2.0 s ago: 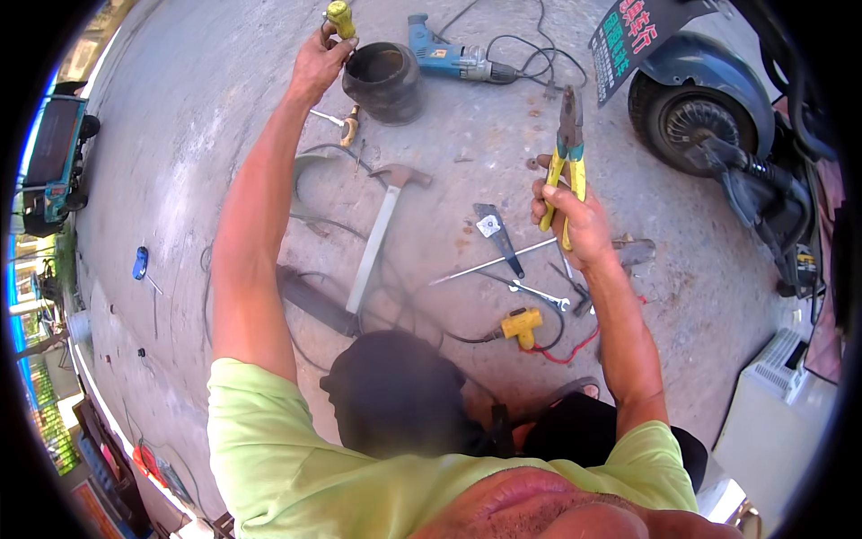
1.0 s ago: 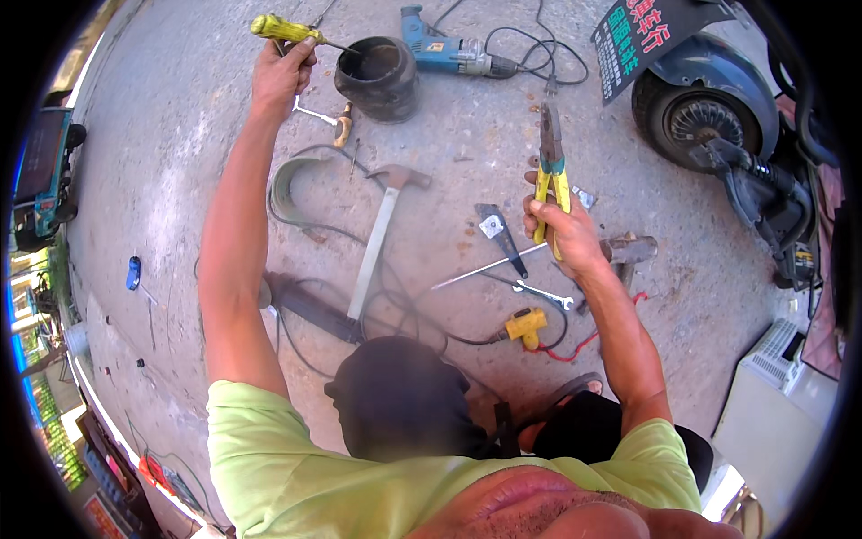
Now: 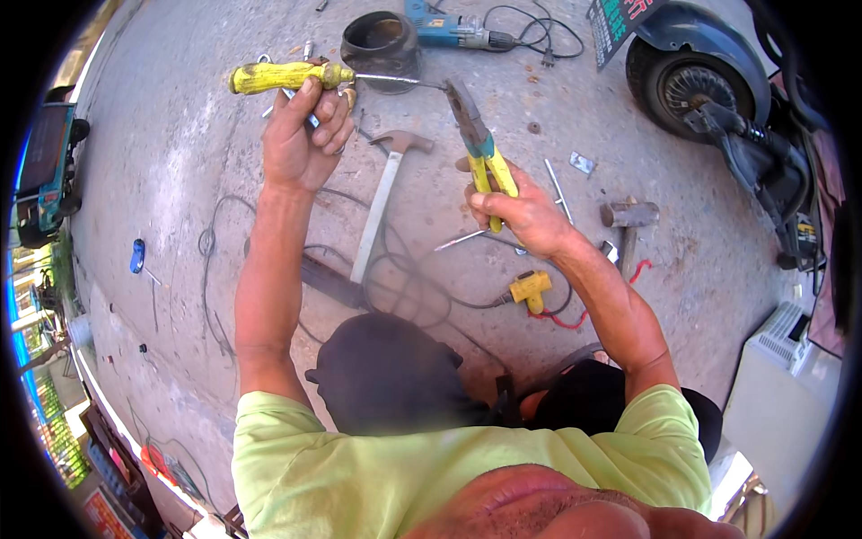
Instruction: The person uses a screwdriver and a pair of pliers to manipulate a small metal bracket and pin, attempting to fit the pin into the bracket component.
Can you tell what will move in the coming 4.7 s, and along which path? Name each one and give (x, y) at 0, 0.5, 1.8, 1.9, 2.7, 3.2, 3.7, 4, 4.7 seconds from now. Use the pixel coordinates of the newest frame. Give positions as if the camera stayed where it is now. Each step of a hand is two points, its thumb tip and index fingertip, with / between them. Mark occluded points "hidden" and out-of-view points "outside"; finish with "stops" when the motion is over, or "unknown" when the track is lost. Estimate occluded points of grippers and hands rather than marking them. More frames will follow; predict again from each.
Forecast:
yellow-handled pliers: (482, 151) (484, 152) (478, 158) (477, 158) (488, 152) (481, 161) (462, 172) (443, 182) (363, 204)
yellow-handled screwdriver: (317, 75) (327, 120) (376, 202) (377, 204) (398, 189) (415, 174) stops
small silver ring wrench: (296, 102) (271, 118) (345, 236) (350, 240) (402, 199) (375, 174) (348, 201) (329, 194) (286, 212)
left hand: (307, 81)/(320, 69) (336, 132)/(327, 96) (379, 204)/(387, 178) (382, 207)/(393, 177) (389, 195)/(405, 179) (383, 188)/(384, 170) (364, 205)/(369, 191) (347, 195)/(348, 182) (298, 212)/(307, 197)
right hand: (474, 201)/(459, 171) (474, 202)/(458, 173) (472, 205)/(458, 176) (471, 206)/(459, 176) (478, 198)/(467, 168) (475, 206)/(465, 179) (459, 216)/(447, 190) (441, 226)/(433, 204) (366, 245)/(361, 225)

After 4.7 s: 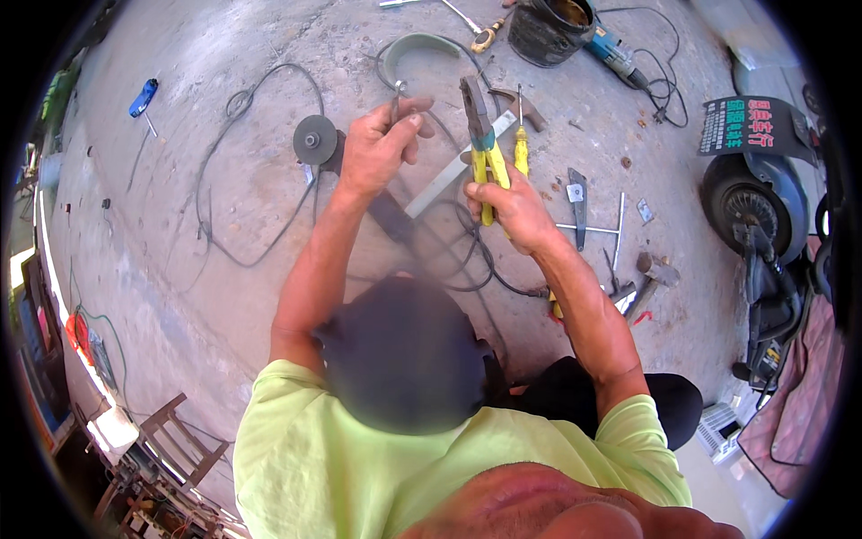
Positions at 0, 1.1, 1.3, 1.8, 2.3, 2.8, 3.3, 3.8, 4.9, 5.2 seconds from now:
yellow-handled pliers: (483, 146) (465, 158) (465, 157) (463, 161) (462, 162) (462, 163) (459, 163) (458, 166) (450, 175) (449, 175)
small silver ring wrench: (395, 108) (413, 114) (406, 108) (396, 106) (385, 110) (386, 111) (385, 113) (382, 116) (381, 130) (381, 127)
left hand: (414, 116)/(424, 106) (422, 116)/(421, 106) (417, 113)/(422, 108) (411, 113)/(417, 116) (415, 118)/(415, 114) (415, 121)/(415, 112) (417, 124)/(412, 114) (412, 124)/(410, 112) stops
right hand: (470, 187)/(463, 163) (460, 199)/(468, 163) (461, 200)/(469, 164) (459, 203)/(468, 164) (460, 203)/(469, 163) (458, 203)/(467, 165) (457, 204)/(466, 162) (454, 207)/(463, 165) (448, 221)/(435, 189) (448, 220)/(436, 187)

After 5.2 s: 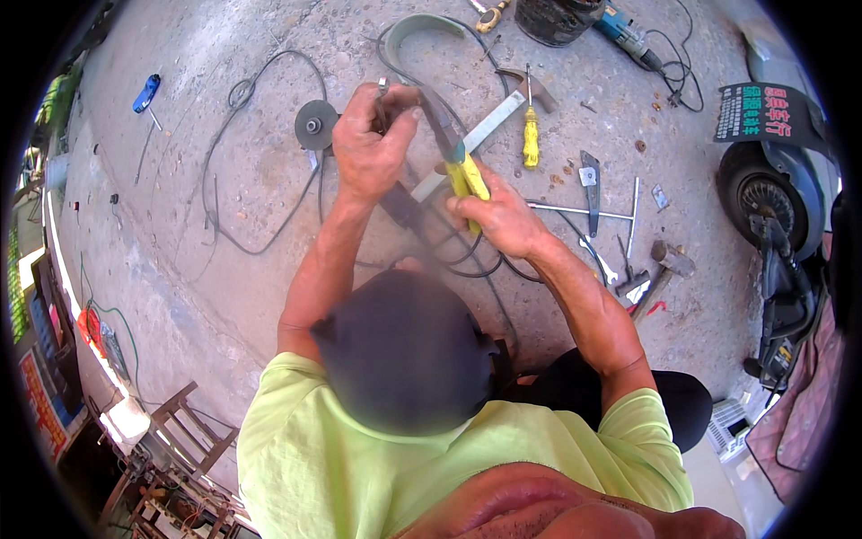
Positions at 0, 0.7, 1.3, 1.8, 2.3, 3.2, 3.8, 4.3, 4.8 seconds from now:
small silver ring wrench: (381, 109) (388, 105) (409, 109) (405, 111) (405, 114) (402, 110) (401, 99) stops
left hand: (413, 112)/(406, 96) (415, 107)/(403, 100) (422, 114)/(409, 97) (425, 115)/(409, 99) (423, 114)/(415, 99) (425, 118)/(419, 98) (424, 115)/(410, 103) (433, 112)/(416, 97) (432, 111)/(419, 104)

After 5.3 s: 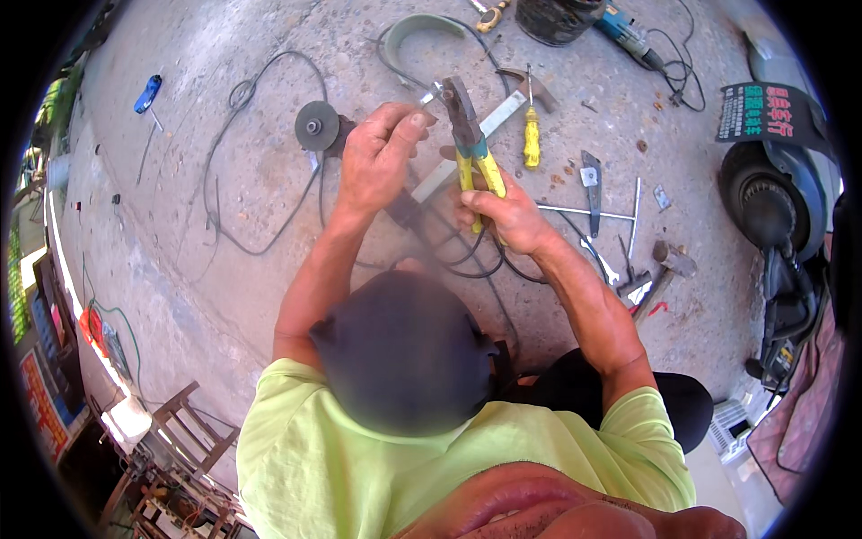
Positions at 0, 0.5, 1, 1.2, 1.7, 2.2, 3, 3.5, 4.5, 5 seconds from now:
yellow-handled pliers: (471, 148) (477, 149) (480, 150) (477, 152) (476, 173) (491, 149) (493, 146) (490, 147) (498, 140) (487, 150)
small silver ring wrench: (420, 105) (437, 123) (448, 146) (436, 129) (400, 143) (409, 127) (422, 106) (429, 92) (480, 141) (449, 148)
left hand: (418, 114)/(424, 117) (433, 126)/(448, 147) (436, 131)/(464, 156) (431, 132)/(450, 156) (405, 151)/(395, 145) (481, 129)/(477, 102) (420, 117)/(425, 106) (458, 100)/(455, 91) (492, 188)/(492, 167) (461, 193)/(460, 173)
right hand: (464, 198)/(444, 153) (466, 193)/(460, 149) (475, 193)/(462, 148) (472, 199)/(461, 156) (481, 216)/(466, 173) (487, 175)/(500, 135) (492, 186)/(490, 144) (491, 182)/(497, 136) (489, 171)/(502, 129) (487, 188)/(486, 139)

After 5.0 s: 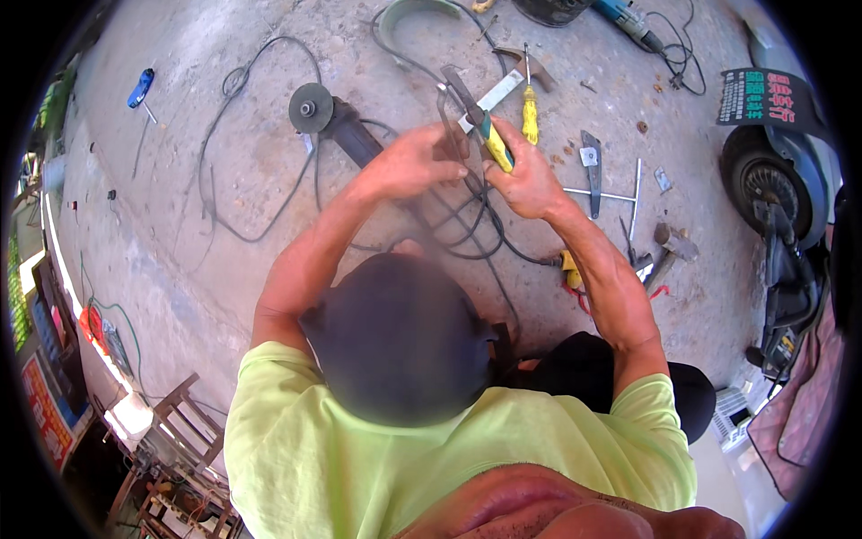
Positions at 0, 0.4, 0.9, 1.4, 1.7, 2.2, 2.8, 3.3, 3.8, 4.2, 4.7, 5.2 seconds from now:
yellow-handled pliers: (486, 129) (488, 130) (493, 134) (462, 248) (492, 152) (494, 145) (505, 164) (502, 179) (498, 184) (490, 183) (491, 167) (494, 159)
small silver ring wrench: (447, 127) (412, 75) (427, 80) (399, 80) (416, 96) (453, 134) (448, 125) (429, 137) (422, 143) (426, 140) (413, 130) (444, 136)
left hand: (460, 172)/(459, 153) (382, 65)/(388, 58) (429, 92)/(423, 72) (392, 87)/(382, 74) (409, 103)/(414, 125) (446, 123)/(469, 148) (443, 136)/(435, 153) (422, 142)/(405, 137) (418, 149)/(400, 142) (420, 149)/(413, 155) (411, 131)/(400, 138) (428, 128)/(453, 162)
right hand: (486, 167)/(485, 118) (488, 169)/(487, 124) (489, 176)/(483, 136) (475, 270)/(441, 231) (485, 200)/(468, 158) (479, 187)/(482, 143) (502, 210)/(486, 168) (501, 219)/(491, 181) (504, 232)/(480, 200) (490, 228)/(467, 194) (481, 208)/(468, 182) (480, 189)/(474, 156)

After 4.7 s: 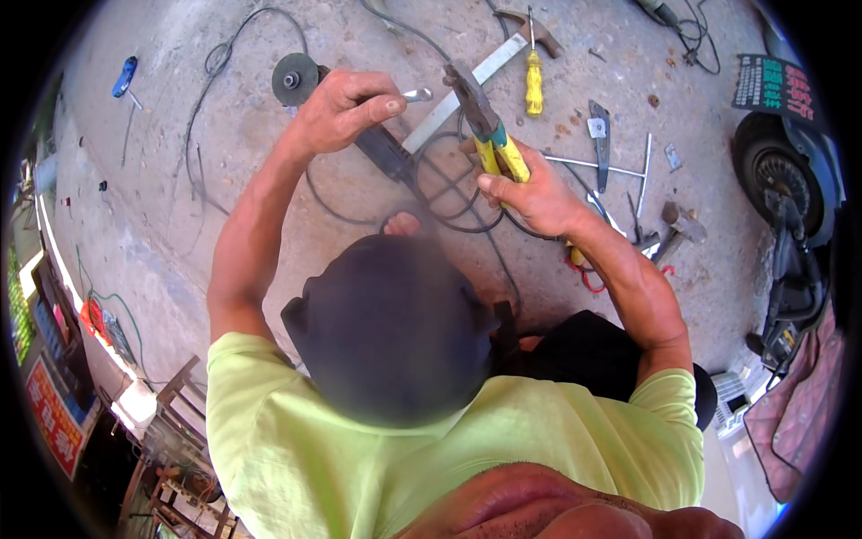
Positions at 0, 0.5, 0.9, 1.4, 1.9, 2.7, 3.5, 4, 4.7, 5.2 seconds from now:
yellow-handled pliers: (490, 136) (494, 128) (502, 116) (506, 109) (500, 137) (499, 122) (488, 156) (492, 127) (474, 132) (466, 138)
small silver ring wrench: (403, 97) (437, 104) (444, 113) (452, 102) (428, 87) (410, 80) (436, 120) (429, 105) (414, 98) (401, 73)
left hand: (400, 99)/(390, 107) (419, 95)/(448, 131) (429, 97)/(454, 139) (434, 82)/(468, 125) (425, 96)/(411, 104) (402, 94)/(405, 122) (442, 140)/(422, 139) (422, 117)/(427, 153) (406, 109)/(410, 136) (430, 103)/(405, 82)
right hand: (479, 181)/(465, 152) (478, 160)/(471, 124) (489, 137)/(490, 100) (490, 134)/(496, 98) (489, 187)/(475, 157) (489, 172)/(471, 146) (485, 218)/(453, 189) (478, 180)/(460, 154) (466, 189)/(451, 152) (456, 193)/(444, 157)

